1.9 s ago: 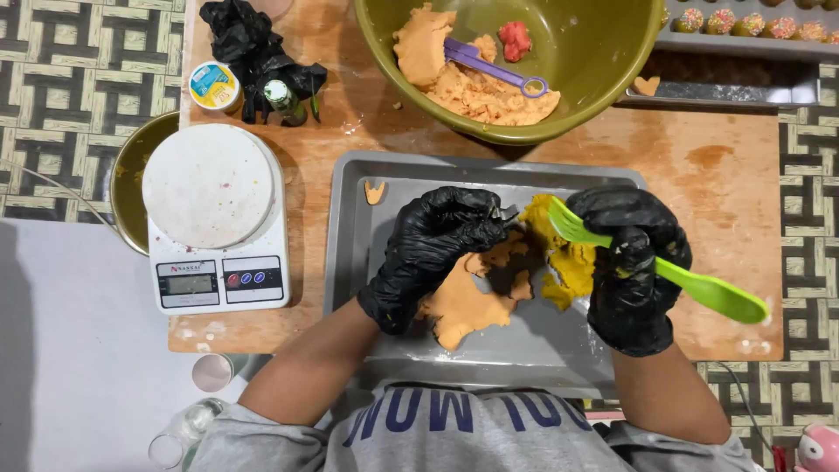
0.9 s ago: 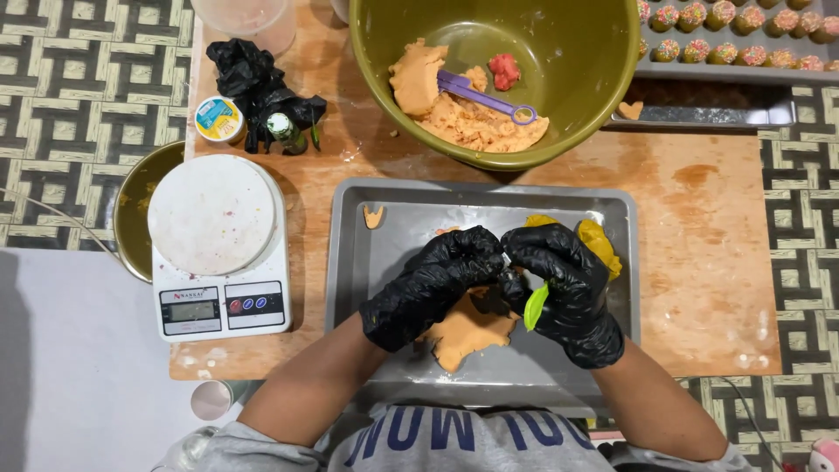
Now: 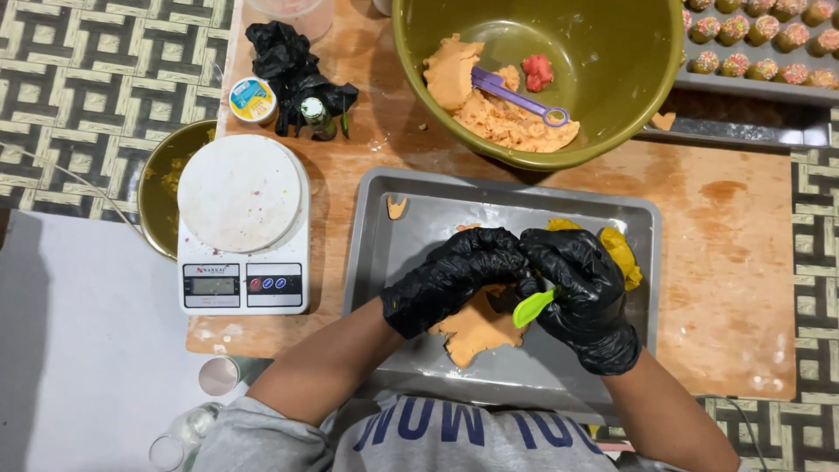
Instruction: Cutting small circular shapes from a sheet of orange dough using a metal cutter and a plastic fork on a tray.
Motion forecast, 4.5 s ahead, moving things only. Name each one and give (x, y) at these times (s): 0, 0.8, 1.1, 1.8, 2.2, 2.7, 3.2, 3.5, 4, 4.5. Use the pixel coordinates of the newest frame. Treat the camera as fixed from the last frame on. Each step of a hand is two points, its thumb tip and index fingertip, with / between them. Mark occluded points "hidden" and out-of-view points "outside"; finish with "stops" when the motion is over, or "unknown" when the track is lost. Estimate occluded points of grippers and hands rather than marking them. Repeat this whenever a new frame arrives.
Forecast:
green plastic fork: (537, 303) (525, 303) (527, 298) (597, 270) (584, 261) (557, 267) (547, 277) (550, 274) (561, 274) (579, 274)
left hand: (526, 258)/(524, 258) (522, 255)/(517, 255) (525, 253)/(517, 254) (512, 244)/(517, 253) (521, 256)/(513, 215) (526, 258)/(515, 231) (525, 261)/(515, 243) (526, 261)/(518, 245) (527, 256)/(518, 238) (509, 242)/(514, 234)
right hand: (515, 257)/(522, 241) (518, 251)/(530, 235) (516, 257)/(528, 233) (541, 262)/(548, 229) (529, 254)/(542, 229) (517, 251)/(532, 231) (527, 235)/(530, 226) (524, 247)/(530, 236) (535, 244)/(545, 230) (536, 252)/(546, 235)

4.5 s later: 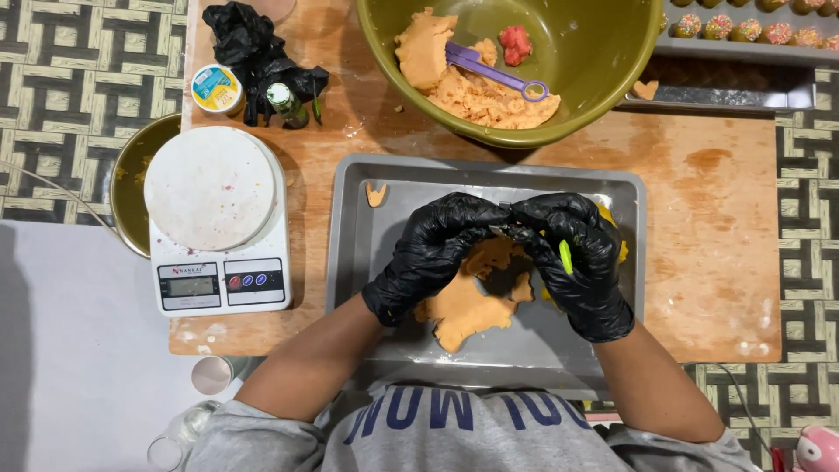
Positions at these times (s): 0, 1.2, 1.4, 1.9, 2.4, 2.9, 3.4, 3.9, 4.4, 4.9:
green plastic fork: (565, 253) (547, 269) (556, 273) (550, 301) (545, 301) (569, 251) (542, 260) (537, 273) (538, 274) (548, 283)
small metal cutter: (505, 227) (498, 228) (500, 233) (504, 249) (504, 251) (494, 217) (496, 216) (505, 233) (503, 242) hidden
left hand: (492, 224)/(497, 215) (496, 234)/(491, 224) (499, 240)/(494, 229) (504, 256)/(500, 240) (500, 252)/(501, 240) (484, 218)/(494, 192) (493, 227)/(496, 189) (501, 234)/(501, 207) (504, 247)/(501, 225) (503, 239)/(505, 227)
right hand: (521, 232)/(530, 215) (510, 249)/(513, 224) (515, 245)/(518, 223) (516, 259)/(516, 244) (513, 255)/(520, 244) (518, 233)/(539, 203) (512, 226)/(524, 197) (514, 243)/(522, 224) (526, 233)/(516, 224) (527, 232)/(515, 222)

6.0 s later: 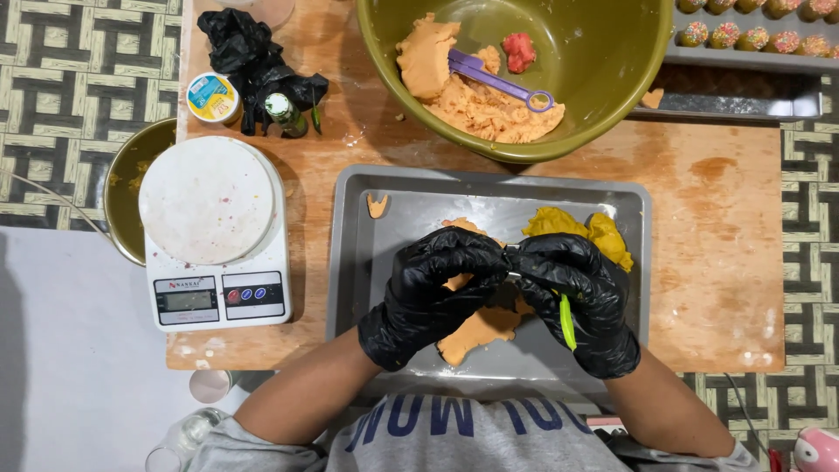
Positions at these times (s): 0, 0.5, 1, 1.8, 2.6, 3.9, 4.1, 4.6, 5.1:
green plastic fork: (565, 313) (567, 328) (562, 307) (567, 253) (548, 253) (531, 271) (532, 261) (532, 266) (563, 234)
small metal cutter: (511, 261) (514, 271) (511, 256) (497, 222) (500, 232) (504, 247) (501, 244) (500, 234) (499, 225)
left hand: (500, 264)/(499, 251) (517, 296)/(502, 261) (496, 261)/(500, 233) (502, 242)/(496, 203) (503, 243)/(494, 216) (506, 253)/(502, 251) (505, 247)/(505, 242) (507, 251)/(498, 212) (505, 242)/(492, 197)
right hand: (523, 272)/(532, 250) (530, 278)/(527, 265) (516, 281)/(526, 255) (522, 232)/(529, 211) (500, 237)/(512, 216) (511, 256)/(512, 234) (514, 252)/(514, 230) (509, 245)/(516, 215) (512, 230)/(521, 204)

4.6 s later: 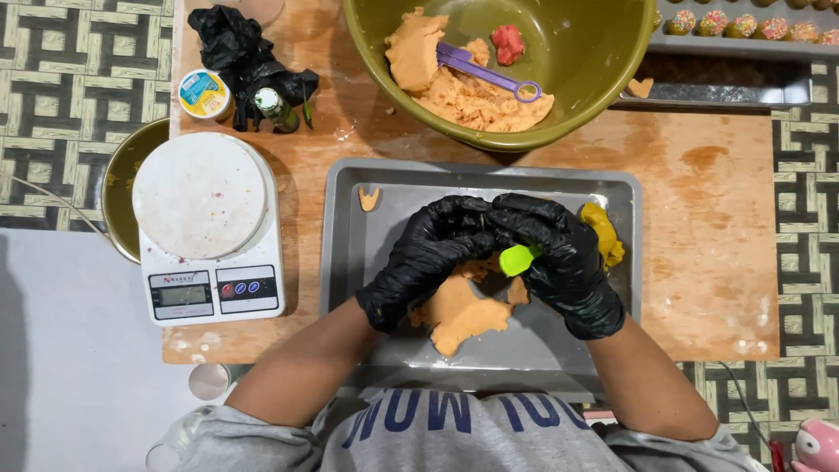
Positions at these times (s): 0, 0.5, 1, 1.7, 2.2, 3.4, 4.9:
green plastic fork: (522, 257) (552, 225) (558, 240) (531, 267) (531, 264) (516, 280) (542, 214)
small metal cutter: (489, 226) (488, 217) (499, 220) (494, 241) (495, 243) hidden (487, 216)
left hand: (497, 243)/(488, 205) (495, 234)/(481, 190) (494, 237)/(483, 212) (496, 247)/(492, 237) (482, 235)/(496, 226) (499, 230)/(490, 205) (445, 189)/(482, 187)
right hand: (498, 237)/(505, 207) (502, 222)/(510, 196) (501, 226)/(511, 199) (505, 230)/(510, 215) (505, 233)/(508, 216) (486, 259)/(482, 221) (510, 210)/(516, 185)

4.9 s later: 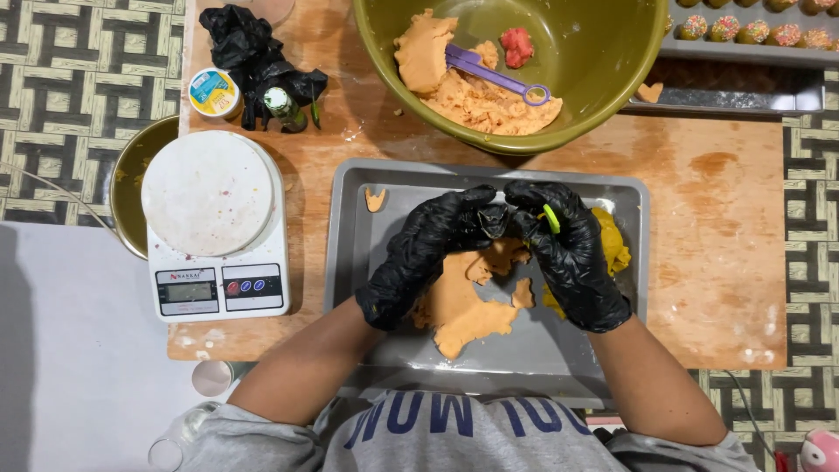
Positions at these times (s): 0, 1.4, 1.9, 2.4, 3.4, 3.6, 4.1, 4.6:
green plastic fork: (549, 219) (565, 217) (573, 213) (572, 215) (561, 223) (558, 225) (571, 209) (575, 218)
small metal cutter: (493, 220) (513, 244) (514, 241) (513, 236) (497, 231) (494, 232) (478, 211) (460, 186)
left hand: (451, 192)/(489, 190) (504, 243)/(504, 224) (502, 235)/(504, 213) (504, 234)/(501, 212) (491, 222)/(488, 206) (490, 223)/(486, 207) (472, 203)/(466, 185) (449, 184)/(446, 171)
right hand: (517, 214)/(524, 189) (514, 216)/(513, 200) (521, 216)/(523, 199) (518, 216)/(524, 197) (513, 218)/(522, 202) (515, 223)/(524, 202) (547, 214)/(563, 167) (554, 223)/(551, 190)

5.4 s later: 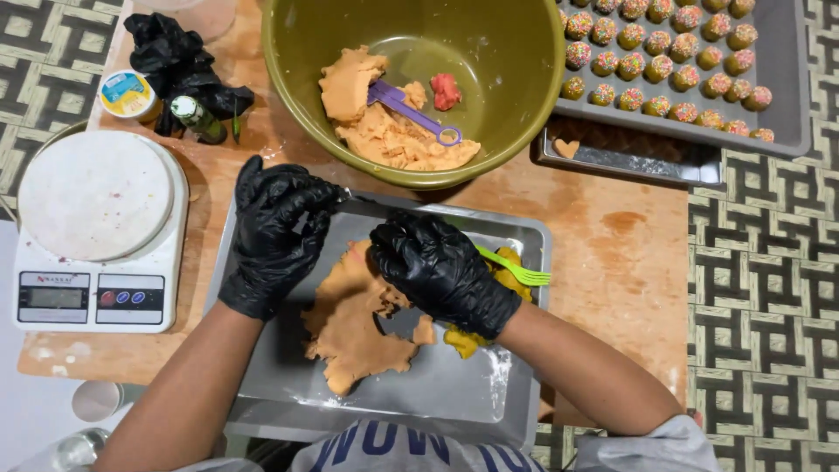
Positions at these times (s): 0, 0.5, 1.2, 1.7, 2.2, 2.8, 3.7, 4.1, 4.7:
small metal cutter: (340, 197) (283, 178) (266, 161) (254, 168) (295, 201) (333, 237) (364, 236) (369, 232) (377, 232)
gray tray with dough: (376, 317) (380, 318) (383, 316) (384, 328) (416, 343) (414, 338) (426, 324) (425, 324) (420, 305)
left hand: (327, 203)/(334, 194) (274, 175)/(273, 161) (253, 174)/(244, 158) (243, 163)/(232, 146) (282, 196)/(270, 179) (331, 233)/(333, 228) (361, 231)/(372, 218) (365, 230)/(378, 216) (379, 222)/(383, 206)
right hand: (368, 262)/(373, 233) (376, 246)/(386, 223) (391, 251)/(394, 228) (394, 242)/(394, 231) (428, 254)/(425, 248) (436, 246)/(435, 239) (455, 221)/(451, 212) (456, 234)/(449, 221) (470, 303)/(466, 280)

